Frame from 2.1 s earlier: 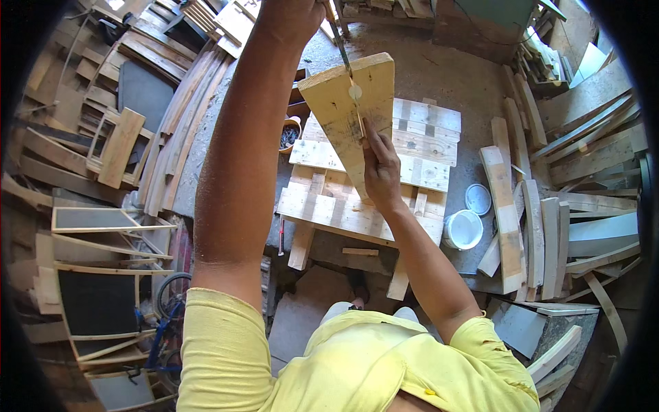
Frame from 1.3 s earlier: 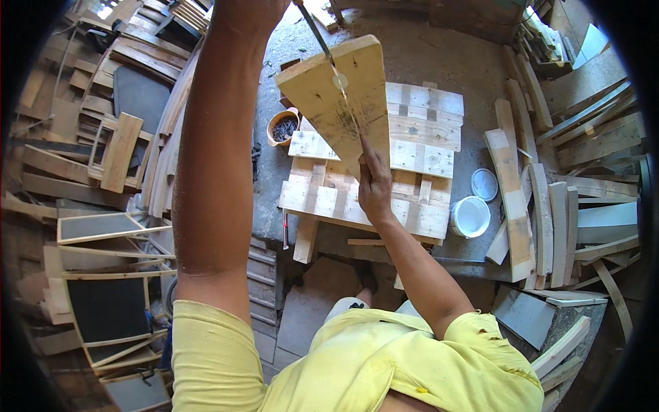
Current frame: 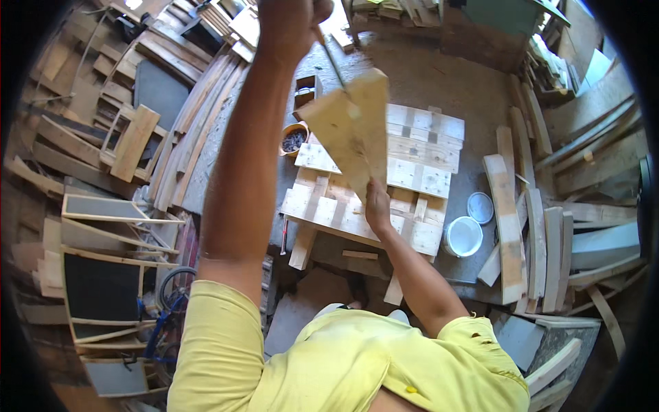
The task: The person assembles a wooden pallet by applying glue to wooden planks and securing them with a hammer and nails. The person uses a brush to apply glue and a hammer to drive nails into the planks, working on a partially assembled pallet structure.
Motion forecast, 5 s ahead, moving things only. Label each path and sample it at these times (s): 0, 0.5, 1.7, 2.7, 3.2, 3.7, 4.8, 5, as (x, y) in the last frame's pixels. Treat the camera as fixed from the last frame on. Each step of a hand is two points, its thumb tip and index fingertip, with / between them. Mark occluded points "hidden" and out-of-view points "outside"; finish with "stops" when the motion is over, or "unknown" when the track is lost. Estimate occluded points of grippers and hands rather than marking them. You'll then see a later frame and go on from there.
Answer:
cracked pale wooden plank: (357, 144) (352, 143) (337, 136) stops
orange-handled chisel: (320, 36) (342, 47) (303, 25) stops
thin wooden glue stick: (369, 170) hidden (353, 101) (350, 101) (361, 108) (351, 111) (363, 133) (344, 100)
right hand: (370, 179)/(366, 184) (388, 147)/(385, 153) (373, 140)/(368, 112) (365, 141)/(361, 115) (376, 146)/(371, 122) (369, 145)/(361, 119) (374, 171)/(372, 147) (363, 144)/(355, 117)

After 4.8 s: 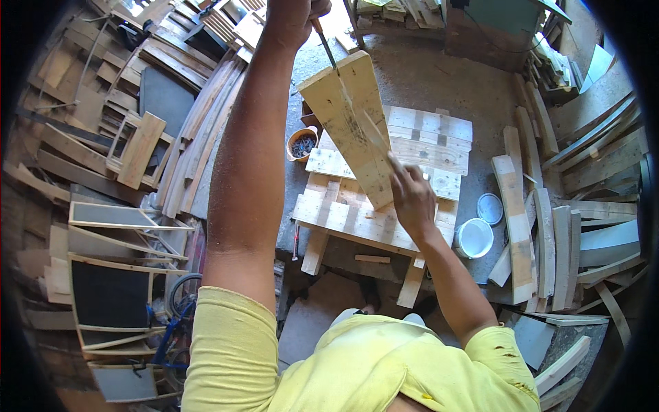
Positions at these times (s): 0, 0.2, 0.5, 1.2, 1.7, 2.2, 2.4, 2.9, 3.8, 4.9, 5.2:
thin wooden glue stick: (380, 139) (362, 107) (372, 134) (374, 141) (374, 134) (368, 140) (366, 142) (382, 200) (382, 141) (365, 129) (366, 136)
right hand: (392, 177)/(389, 153) (381, 150)/(374, 123) (390, 167)/(383, 144) (391, 171)/(385, 151) (391, 165)/(385, 144) (379, 167)/(376, 147) (375, 171)/(373, 150) (391, 215)/(389, 196) (397, 180)/(391, 156) (376, 155)/(372, 135) (374, 164)/(372, 144)

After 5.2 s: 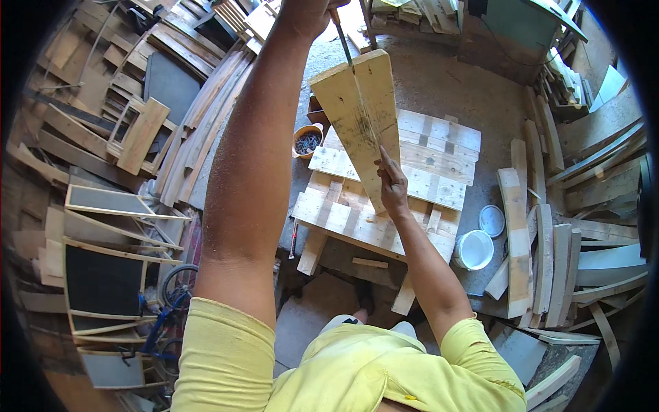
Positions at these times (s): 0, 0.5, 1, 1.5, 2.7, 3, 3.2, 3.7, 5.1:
cracked pale wooden plank: (366, 139) (374, 140) (382, 142) (354, 145) (396, 177) (385, 182) (385, 187) (365, 185) (364, 170)
orange-handled chisel: (336, 21) (335, 19) (332, 9) (281, 22) (360, 53) (315, 31) (356, 71) (312, 28) (310, 121)
thin wooden glue stick: (376, 139) (380, 163) (384, 174) (437, 168) (417, 81) (398, 93) (416, 100) (389, 109) (426, 108)
left hand: outside outside outside outside/(285, 3) outside/(352, 14) outside outside/(326, 24) outside (340, 123)/(332, 109)
right hand: (381, 169)/(381, 148) (383, 188)/(384, 169) (396, 207)/(396, 183) (469, 200)/(465, 190) (395, 111)/(391, 109) (384, 123)/(382, 116) (386, 131)/(383, 122) (370, 136)/(369, 129) (402, 134)/(418, 119)

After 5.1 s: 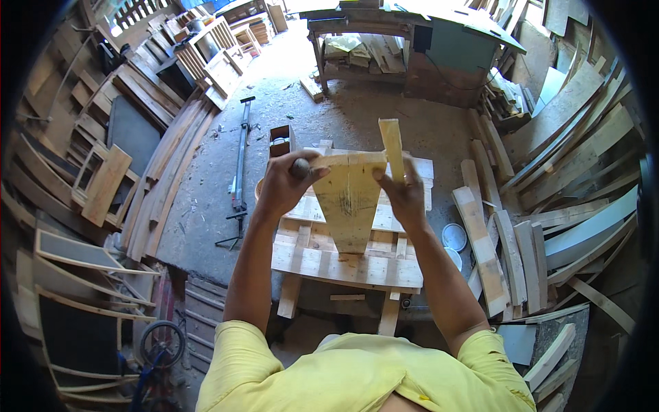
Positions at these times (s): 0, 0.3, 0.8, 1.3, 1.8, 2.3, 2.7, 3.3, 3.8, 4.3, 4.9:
cracked pale wooden plank: (349, 208) (344, 199) (340, 199) (349, 196) (368, 194) (403, 197) (410, 211) (378, 238) (385, 277) (407, 286) (370, 271)
orange-handled chisel: (300, 170) (306, 139) (309, 136) (299, 138) (298, 141) (352, 147) (385, 164) (308, 229) (327, 303) (357, 301) (328, 302)
thin wooden glue stick: (393, 150) (378, 169) (382, 178) (410, 282) (454, 292) (452, 258) (451, 264) stops
left hand: (327, 170)/(317, 158) (328, 142)/(321, 134) (333, 141)/(324, 132) (320, 137)/(317, 127) (324, 135)/(317, 128) (376, 145)/(369, 134) (410, 167)/(406, 153) (322, 234)/(323, 229) (339, 268)/(339, 275) (365, 267)/(360, 271) (324, 272)/(321, 273)
right hand: (378, 174)/(388, 160) (397, 180)/(400, 178) (397, 183)/(399, 180) (417, 290)/(417, 291) (461, 303)/(459, 302) (450, 262)/(454, 252) (453, 202)/(454, 185) (483, 199)/(484, 204) (496, 310)/(499, 311) (507, 325)/(515, 317) (467, 286)/(466, 285)

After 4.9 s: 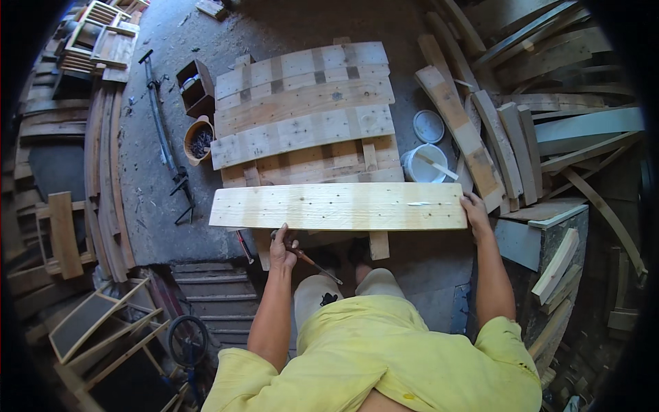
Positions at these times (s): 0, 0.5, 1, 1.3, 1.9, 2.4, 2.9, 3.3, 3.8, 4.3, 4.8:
cracked pale wooden plank: (340, 206) (316, 217) (307, 220) (302, 219) (310, 223) (314, 216) (310, 193) (324, 184) stops
orange-handled chisel: (305, 259) (292, 267) (288, 273) (282, 273) (287, 273) (310, 262) (298, 240) (299, 229) stops
thin wooden glue stick: (439, 167) (439, 167) (439, 167) (439, 167) (439, 167) (439, 167) (439, 167) (432, 163) (445, 180) (408, 171) (383, 175)
left hand: (286, 225)/(284, 226) (271, 239)/(268, 241) (265, 246)/(270, 246) (258, 248)/(264, 246) (259, 246)/(262, 247) (282, 232)/(281, 234) (270, 211)/(273, 213) (274, 202)/(275, 206) (277, 205)/(277, 211) (279, 203)/(280, 207) (282, 201)/(282, 206)
right hand: (462, 198)/(459, 194) (430, 190)/(427, 190) (435, 200)/(431, 196) (435, 199)/(431, 195) (424, 191)/(420, 191) (361, 239)/(362, 233) (417, 228)/(418, 229) (440, 171)/(443, 167) (450, 184)/(452, 184) (419, 186)/(419, 179) (391, 194)/(392, 182)

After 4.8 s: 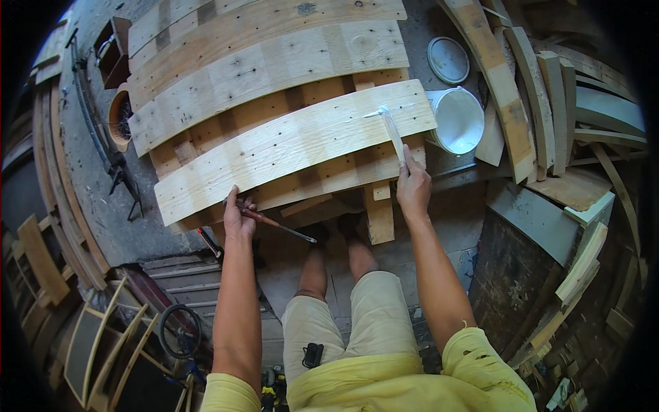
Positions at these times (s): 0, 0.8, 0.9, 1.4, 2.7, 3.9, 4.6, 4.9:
cracked pale wooden plank: (297, 142) (291, 144) (281, 148) (287, 147) (276, 124) (166, 158) stops
orange-handled chisel: (272, 222) (264, 232) (249, 242) (161, 209) (144, 187) (187, 244) (189, 240) (184, 236)
thin wooden glue stick: (395, 139) (435, 144) (438, 122) (432, 74) (443, 70) (439, 148) (446, 151) (445, 151)
striped wooden plank with orange knot: (307, 183) (307, 183) (307, 183) (307, 183) (307, 183) (293, 170) (290, 155) (290, 153)
left hand: (234, 185)/(237, 190) (241, 191)/(245, 194) (239, 203)/(244, 205) (168, 199)/(166, 207) (151, 181)/(147, 185) (175, 209)/(178, 216) (171, 207)/(176, 209) (170, 205)/(173, 208)
right hand: (404, 164)/(406, 145) (416, 153)/(415, 147) (436, 128)/(434, 130) (437, 89)/(441, 92) (434, 91)/(438, 92) (434, 155)/(435, 149) (439, 144)/(441, 145) (439, 142)/(442, 146)

